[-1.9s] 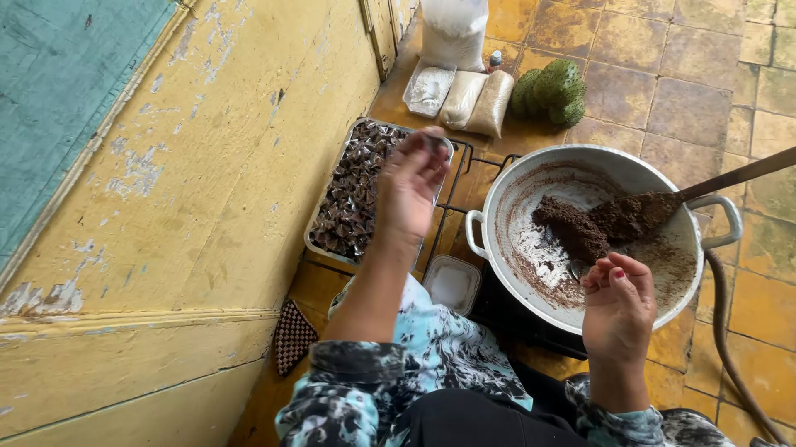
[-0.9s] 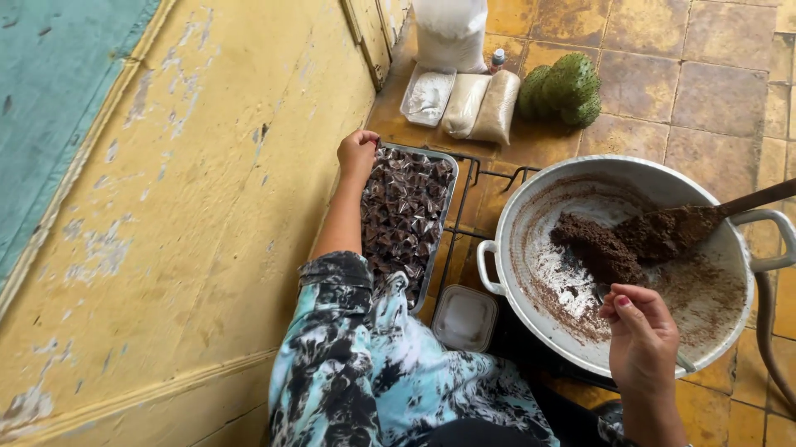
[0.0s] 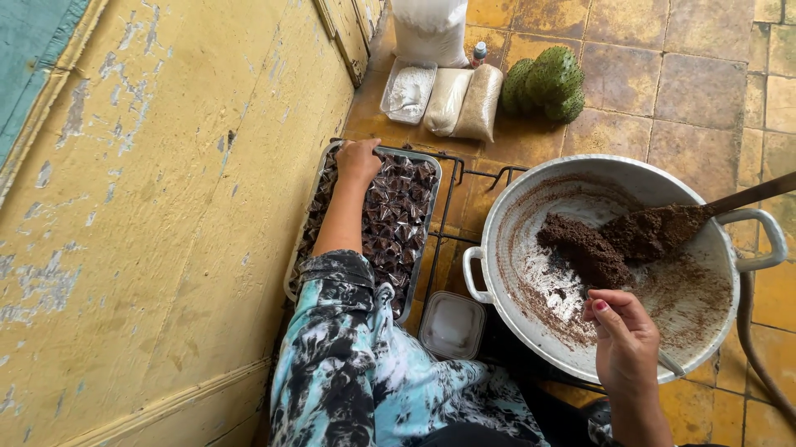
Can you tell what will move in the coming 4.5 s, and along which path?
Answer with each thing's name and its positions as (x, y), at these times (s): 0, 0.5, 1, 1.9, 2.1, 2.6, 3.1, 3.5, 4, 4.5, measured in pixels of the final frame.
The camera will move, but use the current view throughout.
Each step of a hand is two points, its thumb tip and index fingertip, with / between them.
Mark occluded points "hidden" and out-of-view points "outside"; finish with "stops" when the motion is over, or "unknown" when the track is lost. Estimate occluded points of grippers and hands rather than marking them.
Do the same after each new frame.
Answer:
metal spoon: (667, 363) (667, 363) (667, 363) (639, 350) (635, 347) (641, 340) (651, 347) (633, 338) (600, 307) (571, 279)
clear plastic wrapper: hidden hidden hidden hidden hidden hidden hidden (498, 304) (496, 282) (489, 278)
left hand: (367, 159)/(378, 139) (411, 164)/(411, 155) (488, 378)/(484, 377) (455, 313)/(457, 314) (458, 315)/(459, 312) (446, 316)/(445, 313) (455, 317)/(457, 319) (503, 312)/(514, 291) (493, 275)/(504, 256) (482, 272)/(496, 257)
right hand: (598, 307)/(596, 295) (592, 309)/(593, 296) (608, 320)/(611, 306) (634, 334)/(637, 332) (640, 335)/(638, 332) (633, 331)/(637, 330) (632, 329)/(630, 315) (619, 329)/(617, 309) (593, 312)/(590, 288) (576, 291)/(572, 267)

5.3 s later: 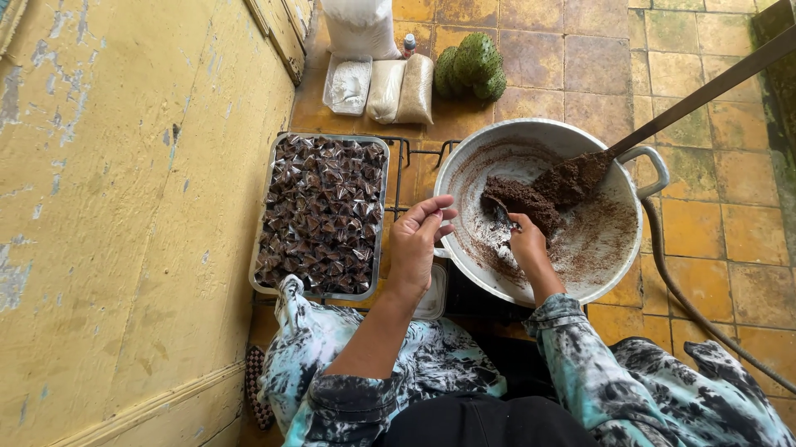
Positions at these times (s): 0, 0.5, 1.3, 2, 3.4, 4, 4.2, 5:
metal spoon: (506, 216) (510, 217) (610, 240) (642, 256) (693, 256) (596, 263) (657, 302) (657, 302)
clear plastic wrapper: (444, 219) (448, 199) (501, 206) (518, 226) (515, 219) (518, 229) (521, 235) (535, 249)
small lump of brown paste: hidden hidden (548, 216) (532, 217) (522, 223) (522, 228) (525, 234) (540, 248)
left hand: (438, 212)/(449, 197) (437, 217)/(443, 194) (495, 225)/(499, 196) (521, 236)/(519, 201) (507, 241)/(508, 201) (504, 232)/(508, 208) (508, 229)/(514, 220) (521, 253)/(532, 237)
right hand: (516, 233)/(510, 218) (526, 236)/(516, 221) (577, 251)/(572, 225) (567, 270)/(566, 245) (569, 265)/(568, 243) (569, 269)/(569, 266) (557, 255)/(556, 247) (561, 262)/(546, 241)

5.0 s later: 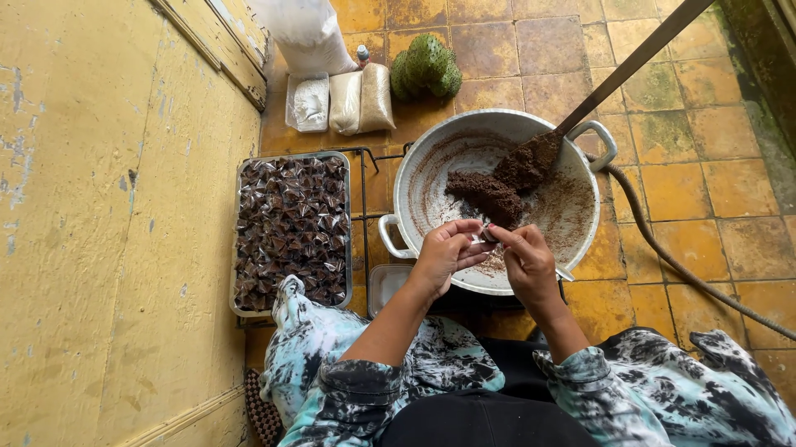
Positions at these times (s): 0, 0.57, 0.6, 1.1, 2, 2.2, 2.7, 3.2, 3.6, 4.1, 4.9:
clear plastic wrapper: (483, 236) (491, 237) (490, 237) (505, 247) (505, 253) (507, 257) (500, 249) (492, 245) (500, 252) (502, 261) (495, 244)
small lump of brown paste: (488, 233) (493, 237) (493, 237) (503, 245) (505, 253) (507, 257) (500, 250) (493, 243) (500, 251) (502, 258) (495, 244)
left hand: (470, 242)/(480, 224) (495, 241)/(498, 223) (493, 240)/(497, 222) (493, 243)/(497, 224) (497, 255)/(506, 240) (502, 259)/(510, 243) (498, 251)/(500, 230) (483, 232)/(493, 221) (488, 244)/(495, 240) (492, 247)/(495, 243) (488, 238)/(492, 228)
right hand: (509, 244)/(490, 227) (512, 252)/(519, 240) (509, 253)/(517, 243) (514, 248)/(518, 245) (527, 254)/(493, 220) (528, 256)/(491, 220) (513, 244)/(508, 217) (507, 243)/(507, 241) (513, 243)/(509, 245) (512, 245)/(508, 250) (503, 248)/(507, 234)

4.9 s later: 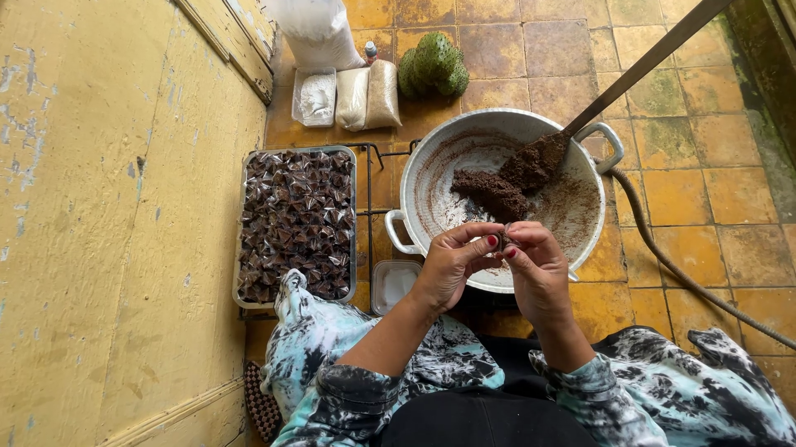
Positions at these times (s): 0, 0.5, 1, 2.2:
right hand: (510, 246)/(514, 233) (519, 245)/(518, 236) (553, 236)/(527, 225) (524, 246)/(522, 240)

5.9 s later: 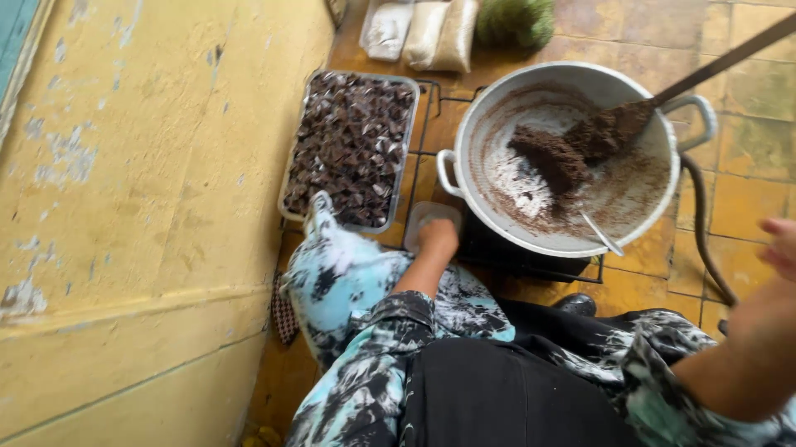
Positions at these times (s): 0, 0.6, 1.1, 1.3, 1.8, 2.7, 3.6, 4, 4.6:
metal spoon: (591, 225) (597, 222) (598, 201) (599, 199) (599, 196) (589, 183) (538, 159) (540, 157) (539, 163)
clear plastic wrapper: hidden hidden hidden hidden hidden (471, 211) (468, 147) stops
left hand: (448, 235)/(449, 235) (438, 227)/(438, 223) (444, 230)/(448, 229) (444, 230)/(442, 218) (442, 233)/(442, 230) (467, 217)/(479, 204) (464, 141)/(479, 132) (464, 141)/(481, 134) (468, 140)/(485, 134)
right hand: (791, 235)/(760, 235) (596, 225)/(602, 220) (602, 217)/(606, 219) (600, 215)/(604, 218) (597, 211)/(601, 213) (587, 206)/(586, 191) (552, 191)/(548, 176) (556, 189)/(552, 174) (555, 200)/(550, 181)

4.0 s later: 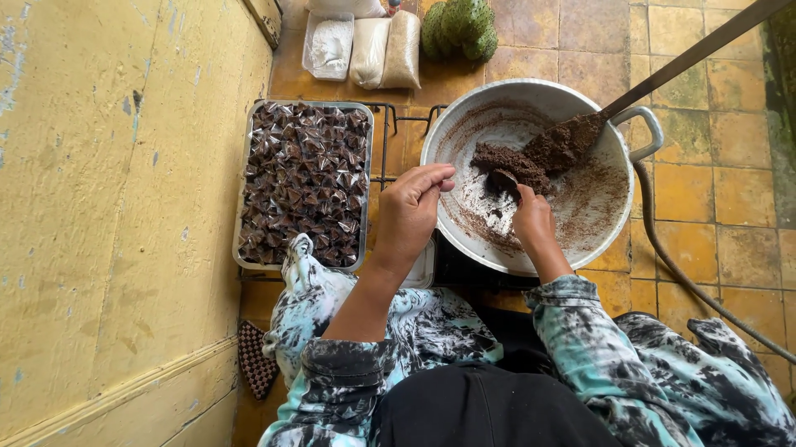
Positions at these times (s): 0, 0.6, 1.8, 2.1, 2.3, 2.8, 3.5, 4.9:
metal spoon: (512, 181) (511, 187) (505, 223) (508, 232) (519, 227) (543, 210) (532, 211) (554, 206)
clear plastic wrapper: (444, 186) (448, 189) (455, 185) (458, 186) (462, 185) (498, 199) (495, 188) (509, 185)
small lump of brown paste: hidden (497, 180) (488, 218) (493, 227) (503, 215) (520, 185) (504, 189) (506, 187)
left hand: (438, 180)/(456, 173) (441, 179)/(459, 172) (448, 181)/(465, 172) (456, 180)/(468, 171) (458, 186)/(472, 168) (500, 207)/(501, 175) (500, 207)/(498, 170) (489, 206)/(493, 163)
right hand: (527, 205)/(520, 189) (526, 216)/(518, 196) (522, 238)/(510, 227) (525, 248)/(515, 240) (538, 249)/(527, 238) (556, 238)/(548, 214) (539, 240)/(540, 217) (562, 233)/(563, 207)

